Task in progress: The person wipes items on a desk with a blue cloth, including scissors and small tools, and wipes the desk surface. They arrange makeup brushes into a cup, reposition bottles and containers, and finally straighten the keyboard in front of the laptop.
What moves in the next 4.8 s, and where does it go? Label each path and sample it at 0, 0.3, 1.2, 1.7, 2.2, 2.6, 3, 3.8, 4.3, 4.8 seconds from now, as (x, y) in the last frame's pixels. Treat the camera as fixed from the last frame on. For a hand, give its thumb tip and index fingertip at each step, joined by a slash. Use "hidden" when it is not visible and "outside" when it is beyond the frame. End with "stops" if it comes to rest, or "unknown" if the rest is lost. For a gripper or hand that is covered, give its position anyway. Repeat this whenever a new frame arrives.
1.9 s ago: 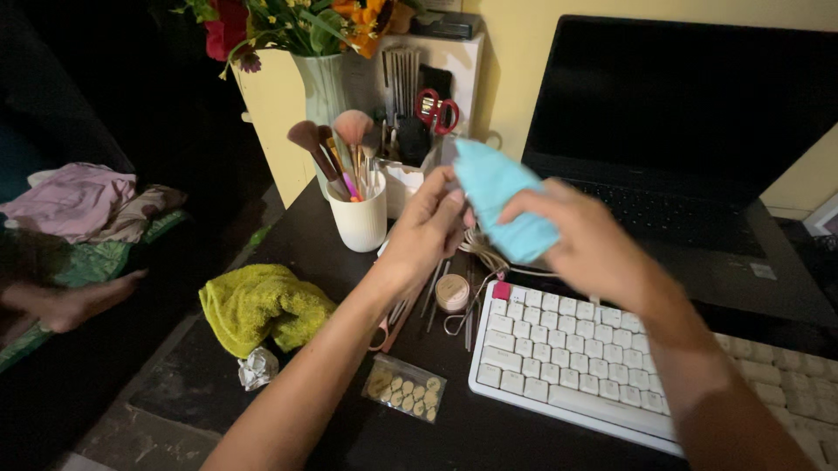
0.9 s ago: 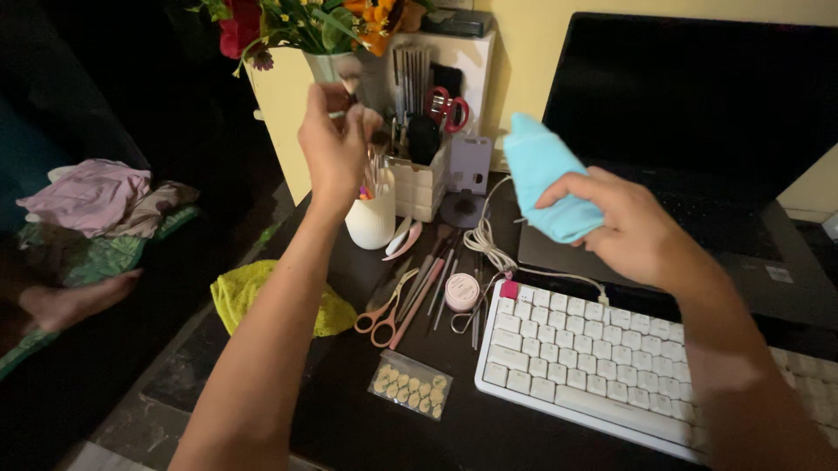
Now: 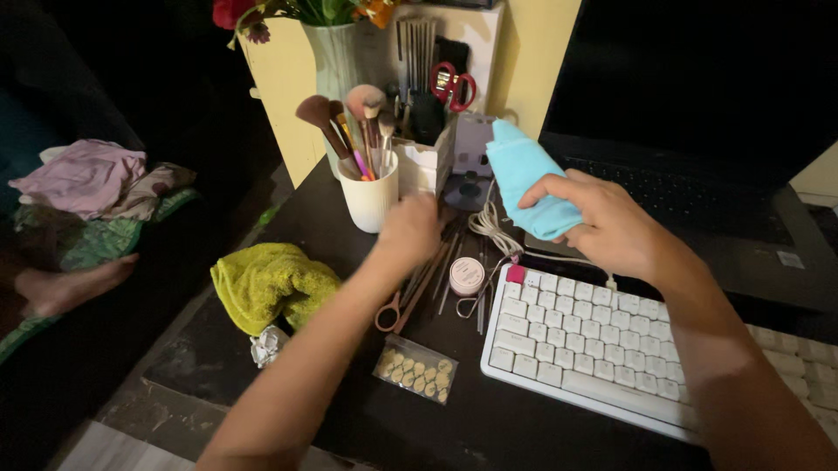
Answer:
light blue cloth: (529, 183) (531, 185) (482, 204) (511, 166) (551, 163) (535, 177) (529, 186) (529, 187) (458, 210) (509, 194)
brown fluffy makeup brush: (441, 232) (439, 226) (427, 129) (485, 194) (343, 91) (356, 104) (369, 126) (351, 134) stops
pink cosmetic pencil: (419, 288) (419, 288) (419, 288) (419, 288) (419, 288) (419, 288) (419, 288) (414, 296) (422, 159) (352, 109)
left hand: (432, 217)/(427, 204) (436, 243)/(428, 219) (435, 137)/(438, 140) (492, 201)/(505, 191) (344, 82)/(333, 82) (361, 97)/(335, 78) (374, 128)/(369, 95) (433, 263)/(428, 245) (437, 180)/(434, 144) (351, 105)/(340, 65)
right hand: (573, 233)/(522, 209) (576, 238)/(524, 212) (528, 258)/(482, 232) (541, 214)/(515, 189) (575, 210)/(544, 186) (561, 219)/(531, 201) (561, 227)/(526, 209) (555, 224)/(525, 209) (476, 258)/(448, 238) (538, 239)/(501, 220)

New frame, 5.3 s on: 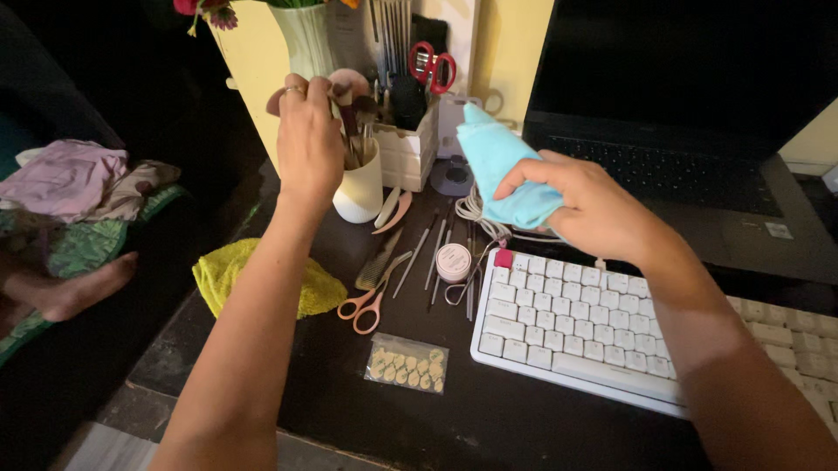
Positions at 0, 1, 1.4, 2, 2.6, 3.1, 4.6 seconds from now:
light blue cloth: (508, 171) (464, 186) (457, 198) (496, 176) (519, 155) (513, 160) (461, 171)
thin silvery makeup brush: (414, 258) (424, 159) (366, 105) (340, 128) hidden hidden hidden
bunch of slim eye makeup brushes: (439, 260) (439, 260) (439, 260) (439, 260) (439, 260) (417, 259) (394, 174)
left hand: (332, 123)/(327, 91) (444, 179)/(443, 165) (324, 53)/(344, 64) (338, 105)/(320, 90) (439, 204)/(424, 189) (431, 220)/(428, 211) (436, 134)/(444, 115)
right hand: (545, 213)/(501, 199) (488, 230)/(455, 209) (504, 239)/(460, 223) (527, 219)/(492, 202) (555, 202)/(514, 182) (545, 210)/(512, 188) (474, 217)/(441, 190)

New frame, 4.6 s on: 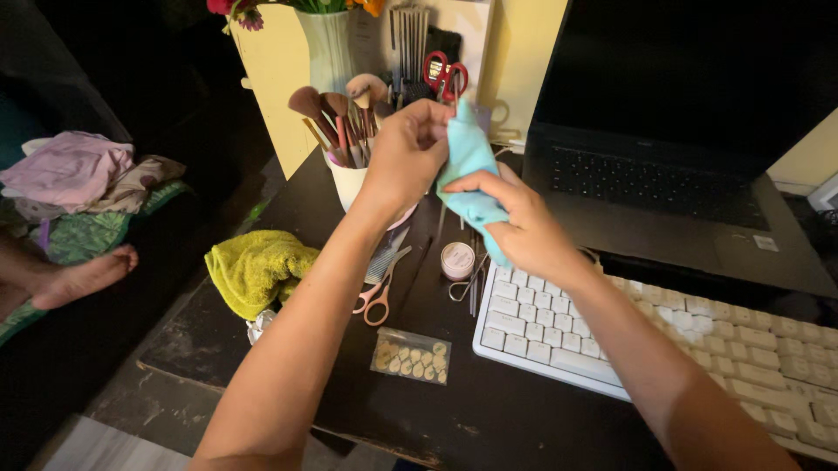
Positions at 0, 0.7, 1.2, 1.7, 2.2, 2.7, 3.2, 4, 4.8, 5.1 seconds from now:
light blue cloth: (473, 177) (475, 185) (476, 179) (501, 173) (582, 118) (562, 130) (567, 137) (554, 144) (529, 174) (482, 187)
bunch of slim eye makeup brushes: (452, 150) (407, 66) (399, 62) (432, 119) (370, 150) (347, 113) (350, 130) hidden hidden hidden
bunch of slim mauve-handled brushes: (474, 285) (474, 285) (474, 285) (474, 285) (474, 285) (474, 285) (474, 285) (461, 285) (453, 234) (448, 144)
left hand: (450, 141)/(458, 123) (420, 97)/(419, 82) (423, 114)/(436, 127) (452, 148)/(461, 164) (406, 175)/(414, 167) (358, 137)/(338, 123) (386, 134)/(379, 101) (471, 237)/(461, 230) (446, 177)/(443, 170) (469, 145)/(469, 128)
right hand: (483, 221)/(453, 194) (468, 211)/(457, 192) (471, 221)/(459, 201) (492, 197)/(492, 176) (580, 134)/(589, 109) (558, 156)/(558, 133) (560, 159)/(561, 137) (542, 172)/(542, 151) (535, 204)/(510, 179) (480, 221)/(466, 195)

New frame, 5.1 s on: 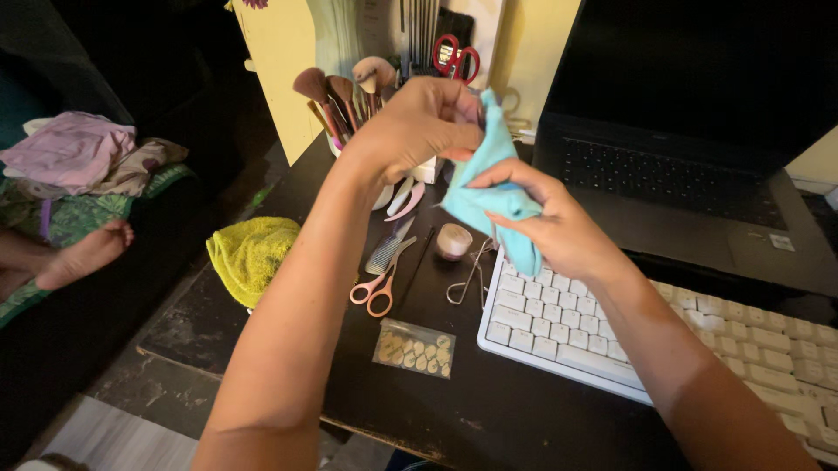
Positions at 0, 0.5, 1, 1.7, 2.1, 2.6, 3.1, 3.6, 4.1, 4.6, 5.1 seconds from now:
light blue cloth: (492, 183) (510, 178) (515, 183) (594, 134) (556, 171) (531, 159) (559, 148) (555, 161) (551, 170) (540, 174) (536, 173)
bunch of slim mauve-handled brushes: (465, 137) (468, 92) (447, 144) (524, 181) (521, 192) (464, 143) (356, 81) (363, 113) (369, 118) hidden hidden
left hand: (480, 141)/(480, 124) (461, 93)/(456, 86) (439, 136)/(450, 144) (507, 199)/(510, 209) (509, 205)/(509, 211) (473, 148)/(471, 157) (364, 86)/(349, 90) (362, 132)/(339, 95) (364, 117)/(354, 112) (408, 255)/(388, 225) (405, 252)/(393, 231)
right hand: (488, 217)/(475, 191) (502, 196)/(501, 178) (539, 220)/(500, 189) (577, 163)/(559, 123) (538, 179)/(527, 159) (537, 180)/(527, 150) (550, 172)/(535, 148) (546, 184)/(530, 162) (538, 193)/(522, 171) (540, 199)/(516, 176) (549, 203)/(514, 179)

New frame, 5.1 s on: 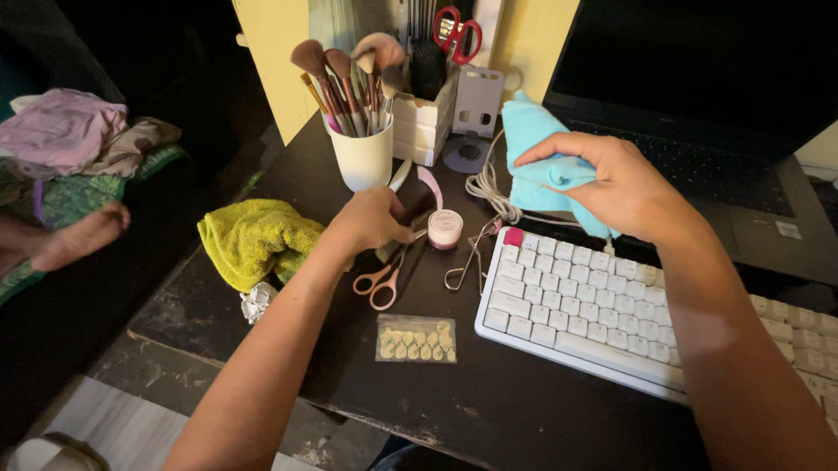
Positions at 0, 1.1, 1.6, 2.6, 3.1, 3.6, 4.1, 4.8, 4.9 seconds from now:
light blue cloth: (546, 161) (540, 188) (491, 168) (556, 180) (553, 185) (548, 191) stops
small brown and clear combs: (403, 229) (492, 130) (445, 164) (439, 37) (428, 45) (440, 53) (423, 30) hidden hidden
left hand: (407, 241)/(395, 219) (497, 185)/(476, 178) (453, 168)/(450, 184) (425, 7)/outside (404, 38)/(419, 26) (409, 42)/(425, 35) (388, 35)/(407, 27) (378, 78)/(386, 68) (377, 79)/(381, 70)
right hand: (560, 193)/(523, 167) (506, 197)/(501, 185) (493, 217)/(481, 176) (572, 218)/(529, 186) (565, 221)/(526, 191) (568, 229)/(522, 197) (560, 231)/(521, 203) (568, 227)/(520, 199) (572, 226)/(522, 197)

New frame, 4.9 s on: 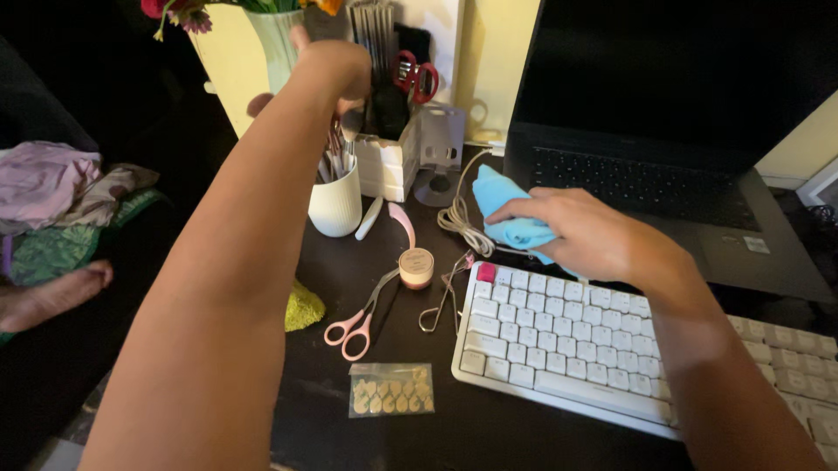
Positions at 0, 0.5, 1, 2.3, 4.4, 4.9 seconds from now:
light blue cloth: (512, 212) (512, 203) (490, 197) (636, 328) hidden (701, 372)
small round pink jar: (416, 267) (416, 267) (435, 230) (629, 151) hidden hidden
left hand: (341, 108)/(345, 99) (424, 218)/(408, 200) (442, 254)/(436, 221) (595, 135)/(596, 146) outside (568, 126)/(564, 125)
right hand: (540, 247)/(489, 221) (528, 237)/(490, 213) (484, 229)/(460, 197) (635, 348)/(601, 299) outside/(629, 453) (710, 388)/(678, 355)

